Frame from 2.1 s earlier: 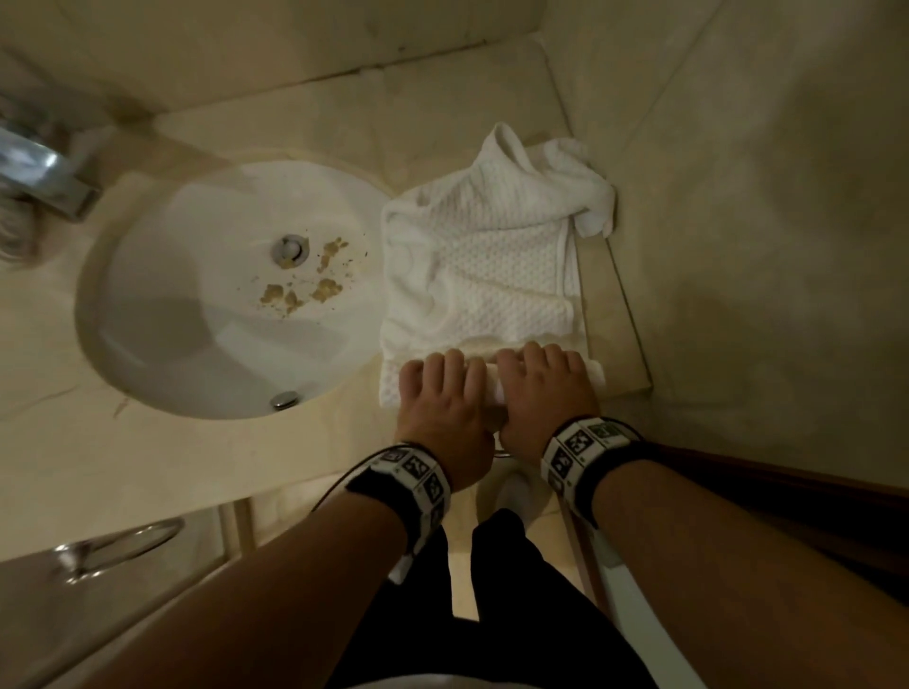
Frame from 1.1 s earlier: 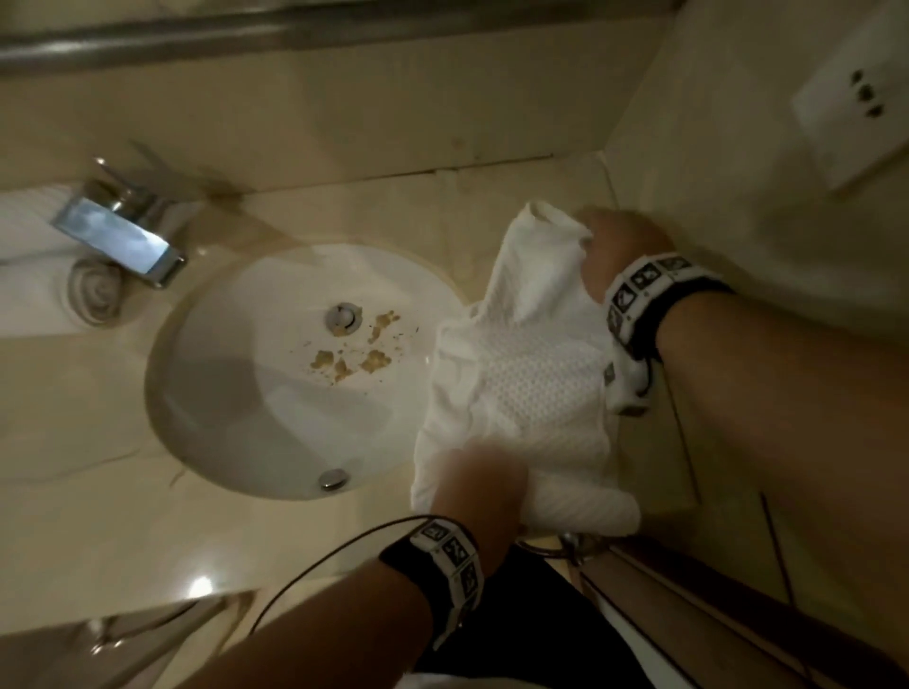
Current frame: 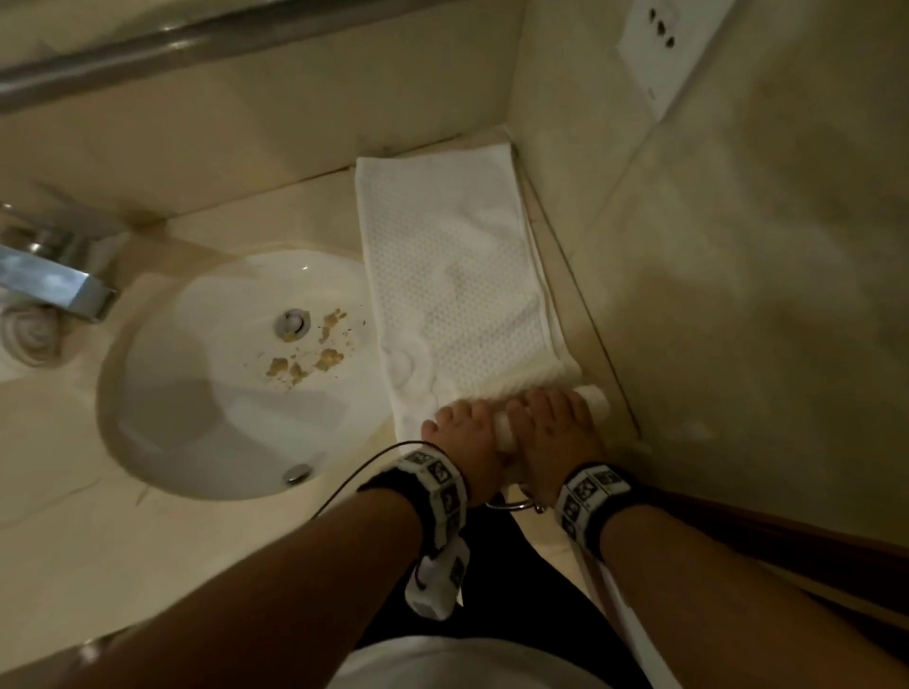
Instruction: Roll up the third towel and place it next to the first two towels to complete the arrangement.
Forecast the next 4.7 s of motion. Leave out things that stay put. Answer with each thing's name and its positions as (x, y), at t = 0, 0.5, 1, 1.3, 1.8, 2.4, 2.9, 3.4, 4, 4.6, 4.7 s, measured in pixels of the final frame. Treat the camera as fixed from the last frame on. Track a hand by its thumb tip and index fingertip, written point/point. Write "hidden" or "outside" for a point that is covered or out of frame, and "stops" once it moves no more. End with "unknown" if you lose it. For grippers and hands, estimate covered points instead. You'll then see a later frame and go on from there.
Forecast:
white textured towel: (462, 298) (455, 277) (456, 268) (466, 286) (473, 309) (467, 293) (465, 286) (466, 272) (465, 280) (475, 318) (475, 313)
left hand: (514, 454)/(483, 411) (471, 424)/(457, 361) (458, 423)/(456, 371) (459, 446)/(465, 402) (480, 449)/(473, 402) (470, 443)/(463, 378) (475, 386)/(458, 341) (470, 383)/(465, 330) (459, 387)/(457, 341) (482, 391)/(469, 367) (478, 375)/(466, 358)
right hand: (524, 493)/(517, 422) (515, 430)/(498, 378) (502, 394)/(485, 344) (510, 423)/(495, 364) (505, 503)/(496, 416) (472, 404)/(477, 370) (511, 414)/(493, 354) (475, 375)/(482, 321) (488, 372)/(475, 332) (480, 403)/(479, 369) (480, 398)/(479, 357)

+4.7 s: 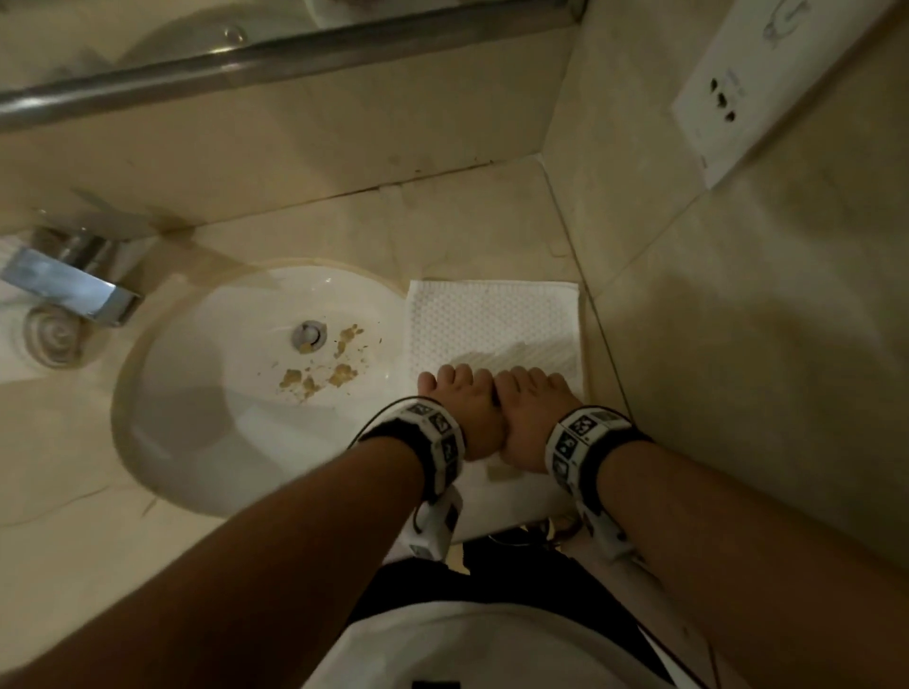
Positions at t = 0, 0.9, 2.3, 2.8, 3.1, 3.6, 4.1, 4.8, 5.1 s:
white textured towel: (496, 349) (494, 360) (492, 311) (483, 305) (468, 306) (460, 375) (368, 397) (67, 515) outside
left hand: (494, 414)/(483, 393) (468, 473)/(474, 385) (490, 367)/(469, 309) (468, 350)/(464, 292) (433, 287)/(382, 266) (411, 359)/(415, 368) (283, 403)/(306, 410) outside outside
right hand: (495, 438)/(496, 394) (491, 430)/(489, 395) (491, 375)/(484, 307) (481, 341)/(478, 295) (466, 326)/(474, 283) (463, 401)/(459, 345) (395, 424)/(449, 391) (139, 437)/(203, 399) (78, 510)/(110, 480)

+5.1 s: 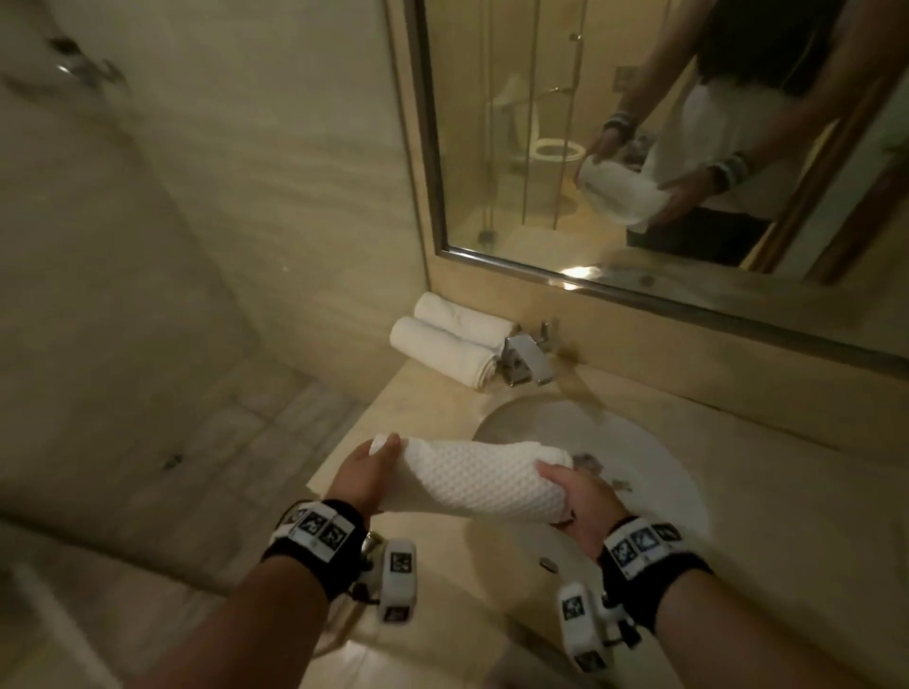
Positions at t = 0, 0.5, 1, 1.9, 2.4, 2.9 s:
white textured towel: (473, 479) (464, 495) (446, 432) (430, 380) (418, 368) (430, 364)
left hand: (399, 427)/(395, 440) (393, 448)/(386, 457) (400, 390)/(392, 384) (401, 346)/(392, 339) (417, 380)/(408, 384) (431, 378)/(413, 375)
right hand: (534, 466)/(534, 463) (522, 477)/(532, 474) (485, 431)/(501, 437) (460, 384)/(477, 396) (426, 409)/(443, 386) (457, 395)/(456, 376)

